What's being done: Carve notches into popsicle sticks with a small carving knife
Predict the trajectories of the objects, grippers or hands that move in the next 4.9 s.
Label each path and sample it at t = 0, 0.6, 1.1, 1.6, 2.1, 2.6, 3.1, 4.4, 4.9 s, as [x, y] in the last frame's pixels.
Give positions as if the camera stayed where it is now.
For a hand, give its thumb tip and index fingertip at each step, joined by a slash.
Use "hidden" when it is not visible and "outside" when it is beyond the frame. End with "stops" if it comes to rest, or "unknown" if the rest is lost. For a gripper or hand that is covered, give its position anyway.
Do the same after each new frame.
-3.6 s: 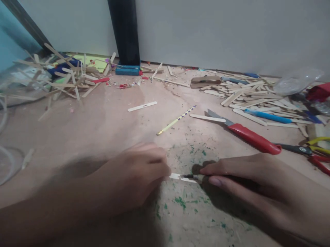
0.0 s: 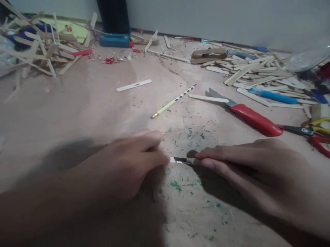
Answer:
small wooden-handled carving knife: [196, 161] [196, 167] [196, 160] [194, 161] [196, 163] [196, 163] [196, 162] [200, 149] [197, 159]
notched popsicle stick: [176, 161] [176, 160] [174, 160] [172, 160] [172, 161] [172, 161] [173, 160] [170, 150] [173, 158]
left hand: [146, 153]/[156, 173] [145, 153]/[153, 174] [141, 153]/[154, 170] [140, 151]/[159, 170] [145, 148]/[159, 171] [141, 150]/[156, 173] [145, 154]/[164, 167] [156, 140]/[157, 154] [154, 150]/[160, 164]
right hand: [201, 158]/[198, 180] [193, 153]/[207, 181] [195, 154]/[194, 171] [197, 158]/[196, 174] [193, 152]/[204, 177] [189, 152]/[205, 178] [192, 151]/[206, 176] [202, 148]/[196, 159] [197, 162]/[191, 160]

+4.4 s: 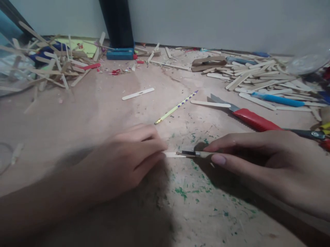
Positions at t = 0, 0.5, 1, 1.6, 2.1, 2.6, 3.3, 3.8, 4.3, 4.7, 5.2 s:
small wooden-handled carving knife: [204, 154] [202, 164] [200, 165] [199, 164] [199, 163] [199, 164] [200, 163] [201, 163] [199, 164] stops
notched popsicle stick: [174, 155] [177, 164] stops
left hand: [160, 146]/[162, 159] [159, 155]/[165, 169] [157, 156]/[165, 172] [152, 154]/[162, 173] [160, 162]/[162, 175] [154, 160]/[160, 177] [152, 157]/[161, 175] [152, 159]/[161, 177] [144, 160]/[157, 181] [142, 161]/[158, 178] [148, 163]/[157, 184]
right hand: [207, 153]/[201, 165] [202, 167]/[196, 165] [204, 170]/[194, 166] [196, 165]/[196, 177] [195, 163]/[196, 177] [194, 162]/[200, 179] [203, 164]/[192, 165] [206, 225]/[189, 179] [201, 164]/[185, 166] [193, 167]/[196, 181] [192, 165]/[212, 187]

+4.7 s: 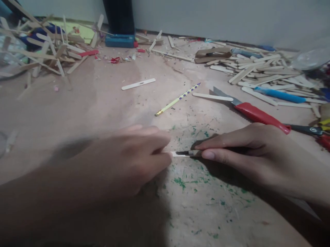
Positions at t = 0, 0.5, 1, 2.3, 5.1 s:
left hand: [142, 151]/[157, 169] [147, 153]/[155, 174] [151, 155]/[153, 176] [152, 153]/[161, 167] [148, 153]/[157, 173]
right hand: [194, 155]/[195, 171] [192, 153]/[209, 178] [190, 153]/[216, 176] [193, 158]/[200, 172] [195, 153]/[192, 167]

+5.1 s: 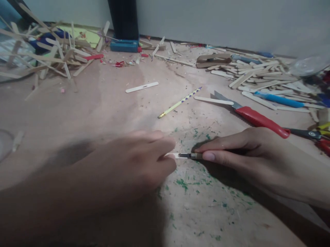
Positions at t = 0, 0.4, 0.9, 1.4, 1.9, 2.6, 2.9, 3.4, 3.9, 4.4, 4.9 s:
small wooden-handled carving knife: [200, 156] [208, 150] [204, 156] [203, 157] [202, 154] [202, 154] [201, 154] [198, 156] [199, 160] stops
notched popsicle stick: [177, 156] [180, 155] [178, 156] [177, 156] [177, 156] [178, 154] [178, 154] [175, 153] [175, 162] stops
left hand: [151, 154]/[159, 174] [157, 153]/[159, 173] [154, 144]/[157, 169] [147, 152]/[158, 175] [149, 151]/[162, 174] unknown
right hand: [198, 154]/[195, 168] [205, 154]/[201, 163] [203, 160]/[186, 157] [204, 161]/[183, 156] [206, 159]/[185, 154] [206, 161]/[183, 156] [205, 160]/[184, 153] [199, 160]/[178, 155] [207, 163]/[180, 154] [205, 164]/[179, 158] [202, 164]/[175, 160]

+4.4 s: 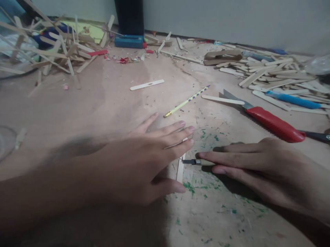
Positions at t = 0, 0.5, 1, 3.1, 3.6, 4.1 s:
small wooden-handled carving knife: [206, 163] [205, 162] [208, 158] [206, 127] [206, 127] hidden
plain popsicle stick: [223, 99] [223, 99] [223, 99] [209, 97] [217, 83] [208, 123]
right hand: [214, 167]/[185, 159] [210, 167]/[181, 162] [217, 160]/[192, 157] [204, 109]/[208, 103] [207, 86]/[206, 94] [219, 123]/[204, 158]

